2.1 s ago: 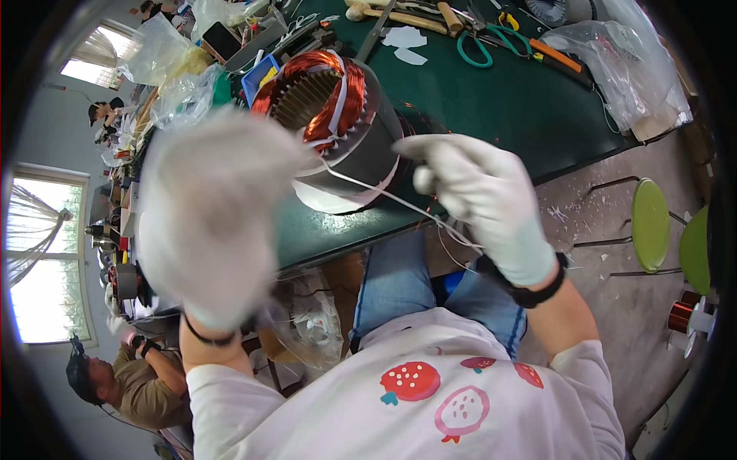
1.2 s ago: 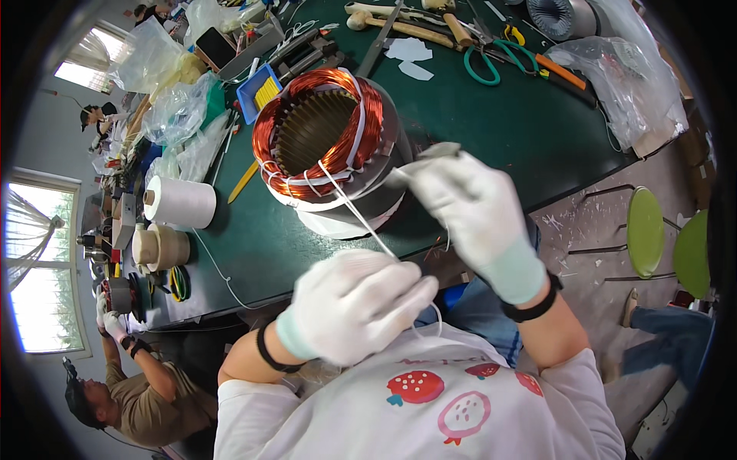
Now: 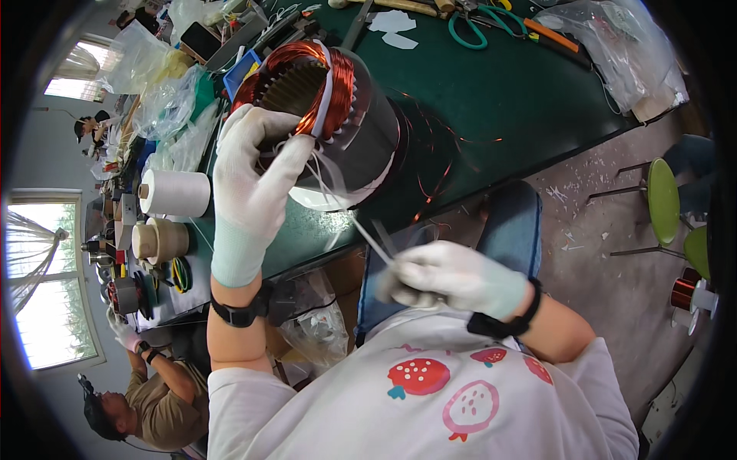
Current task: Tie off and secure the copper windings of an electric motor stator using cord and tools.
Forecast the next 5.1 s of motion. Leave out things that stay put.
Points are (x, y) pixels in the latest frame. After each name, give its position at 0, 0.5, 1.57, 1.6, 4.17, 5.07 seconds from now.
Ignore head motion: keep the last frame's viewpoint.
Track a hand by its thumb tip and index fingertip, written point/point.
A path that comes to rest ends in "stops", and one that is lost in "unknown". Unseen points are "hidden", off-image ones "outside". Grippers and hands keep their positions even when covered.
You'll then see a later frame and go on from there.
white lacing cord: (357, 224) (455, 171) (452, 157) (451, 155) (411, 249) (337, 145)
left hand: (303, 141)/(298, 134) (283, 145)/(285, 133) (221, 185)/(221, 154) (238, 167)/(243, 135) (355, 195)/(366, 179) (314, 141)/(309, 126)
right hand: (416, 240)/(395, 260) (638, 194)/(627, 186) (621, 208)/(609, 204) (621, 199)/(609, 193) (632, 275)/(632, 263) (359, 195)/(350, 182)

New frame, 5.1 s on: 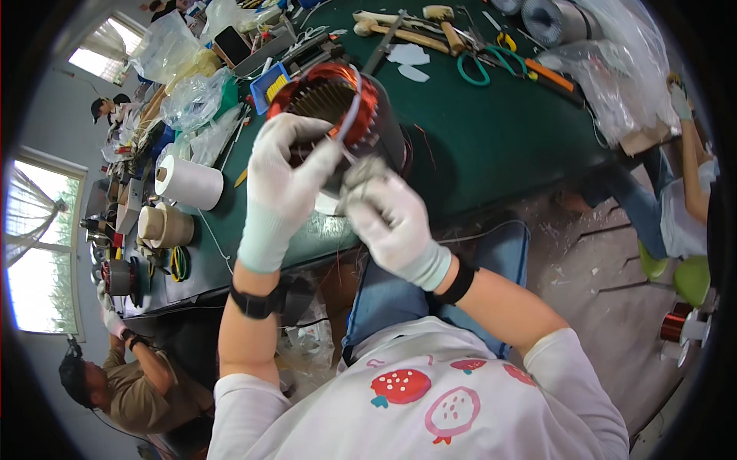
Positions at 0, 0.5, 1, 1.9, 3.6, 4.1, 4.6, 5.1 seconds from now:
motor stator with copper windings: (339, 127) (331, 112) (353, 136) (349, 136) (350, 156) (323, 144) (328, 128) (341, 124)
white lacing cord: (349, 158) (554, 246) (465, 182) (357, 189) (498, 184) (381, 199) (304, 194) (301, 193)
metal lacing needle: hidden (426, 104) hidden hidden hidden hidden (346, 99) (353, 126)
left hand: (330, 152)/(327, 138) (310, 145)/(307, 134) (300, 150)/(302, 126) (301, 123)/(315, 108) (336, 144)/(344, 136) (231, 142)/(227, 115) (318, 162)/(315, 144) (314, 167)/(306, 134)
right hand: (363, 202)/(357, 191) (430, 161)/(388, 183) (563, 235)/(546, 234) (363, 214)/(343, 230) (652, 348)/(657, 337) (592, 259)/(582, 248) (343, 140)/(334, 122) (347, 137)/(338, 120)

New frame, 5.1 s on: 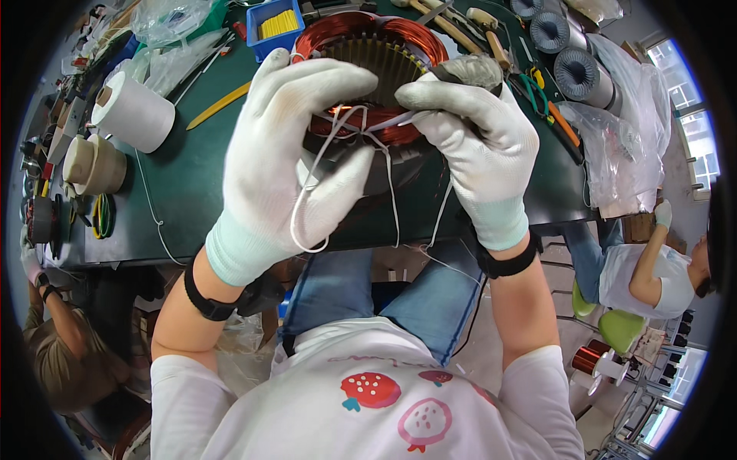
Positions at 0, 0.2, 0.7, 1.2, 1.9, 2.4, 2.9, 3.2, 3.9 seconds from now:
motor stator with copper windings: (371, 98) (371, 98) (371, 98) (371, 98) (371, 98) (398, 103) (394, 116) (398, 114) (390, 114)
white lacing cord: (313, 172) (318, 220) (330, 239) (406, 199) (411, 192) (389, 157) (376, 239) (488, 224) (394, 186)
metal lacing needle: (428, 112) (425, 128) (417, 166) (562, 143) (438, 331) hidden hidden hidden hidden
left hand: (344, 142)/(364, 93) (363, 137)/(390, 115) (367, 148)/(391, 121) (298, 71)/(327, 54) (354, 133)/(385, 83) (374, 133)/(394, 93) (372, 110)/(369, 98) (366, 105)/(369, 96) (346, 110)/(359, 96)
right hand: (408, 121)/(409, 94) (413, 123)/(412, 97) (412, 129)/(414, 103) (510, 155)/(488, 128) (416, 267)/(419, 266) (413, 247)/(366, 233) (429, 316)/(387, 322) (610, 333)/(603, 320) (408, 261)/(364, 254)

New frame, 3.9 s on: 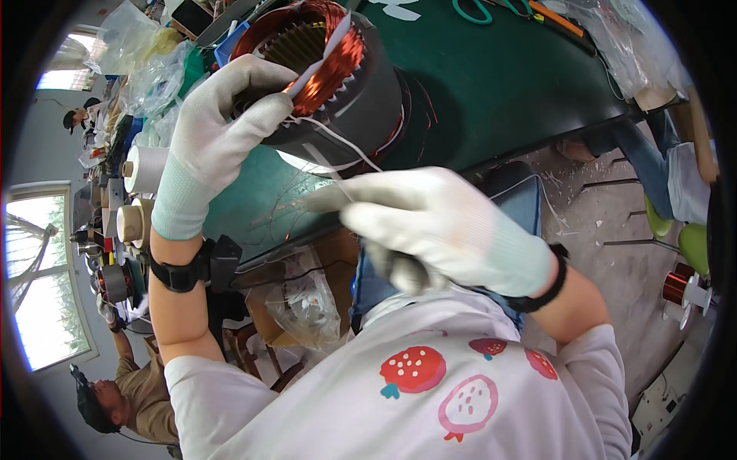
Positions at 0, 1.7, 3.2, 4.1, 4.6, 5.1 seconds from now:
motor stator with copper windings: (322, 83) (302, 72) (319, 90) (297, 87) (316, 91) (308, 89)
white lacing cord: (346, 141) (320, 118) (384, 166) (300, 98) (444, 143) (439, 169)
left hand: (279, 101)/(291, 83) (369, 203)/(377, 186) (275, 119)/(280, 84) (252, 91)/(266, 75) (275, 93)/(290, 78) (231, 72)/(261, 38)
right hand: (379, 206)/(351, 213) (366, 157)/(350, 136) (503, 207)/(470, 176) (325, 134)/(332, 138) (605, 253)/(596, 241) (625, 263)/(628, 245)

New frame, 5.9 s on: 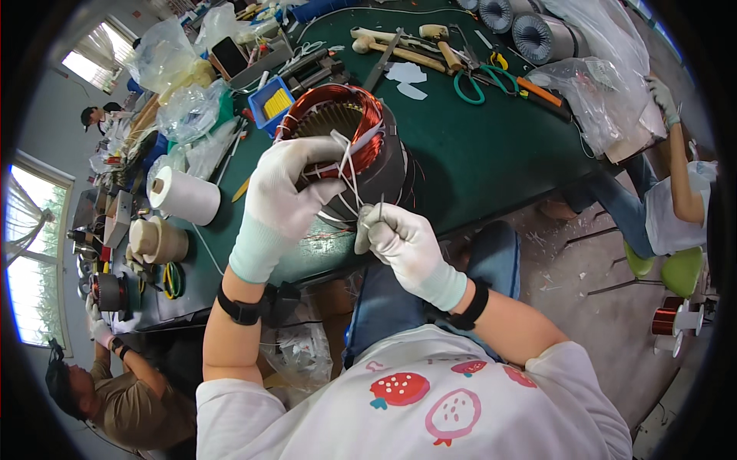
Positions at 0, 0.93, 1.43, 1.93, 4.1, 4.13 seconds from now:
motor stator with copper windings: (343, 147) (355, 157) (356, 162) (344, 149) (346, 139) (346, 139)
white lacing cord: (351, 184) (445, 242) (419, 248) (397, 236) (391, 184) (391, 178)
metal lacing needle: (381, 209) hidden hidden (379, 119) (472, 143) (474, 143)
left hand: (340, 186)/(339, 159) (318, 165)/(313, 158) (320, 166)/(320, 140) (316, 180)/(337, 154) (364, 223)/(366, 199) (351, 186)/(345, 160)
right hand: (373, 226)/(363, 244) (658, 408)/(663, 394) (552, 269)/(542, 257) (380, 145)/(384, 133) (409, 186)/(388, 208) (416, 165)/(391, 191)

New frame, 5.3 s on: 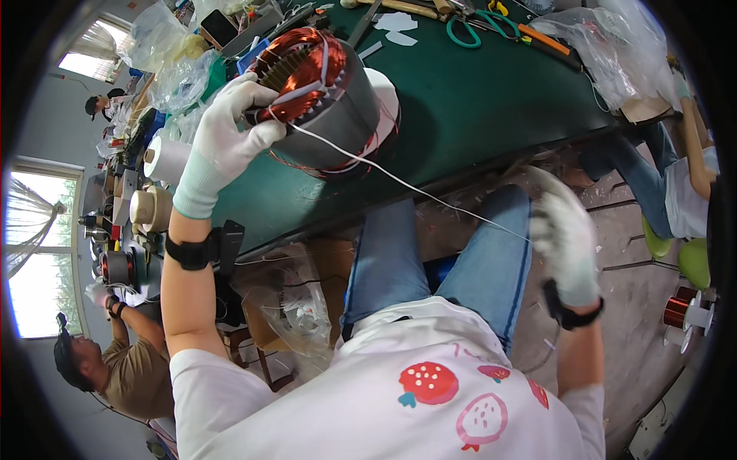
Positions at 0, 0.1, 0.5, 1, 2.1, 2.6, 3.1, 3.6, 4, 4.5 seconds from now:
motor stator with copper windings: (318, 98) (315, 94) (303, 95) (311, 89) (299, 82) (323, 95) (324, 89) (311, 85) (312, 85) (338, 86)
white lacing cord: (397, 181) (321, 135) (310, 136) (461, 138) (328, 133) (338, 141) (432, 202) (301, 125) (326, 128) (368, 173)
metal lacing needle: (356, 123) (351, 129) (326, 118) hidden (367, 120) (360, 141) (354, 162) (349, 182) (356, 95) hidden
left hand: (277, 122)/(266, 100) (283, 106)/(285, 90) (262, 64)/(280, 52) (295, 118)/(305, 104) (318, 110)/(306, 88) (308, 102)/(298, 95) (288, 98)/(280, 75) (281, 71)/(297, 56) (232, 44)/(258, 21) (279, 85)/(300, 69)
right hand: (563, 211)/(549, 194) (384, 167)/(353, 169) (332, 128)/(336, 154) (663, 242)/(665, 222) (365, 143)/(340, 168) (414, 177)/(395, 174) (655, 297)/(655, 284) (330, 130)/(315, 152) (351, 118)/(325, 96) (370, 178)/(349, 145)

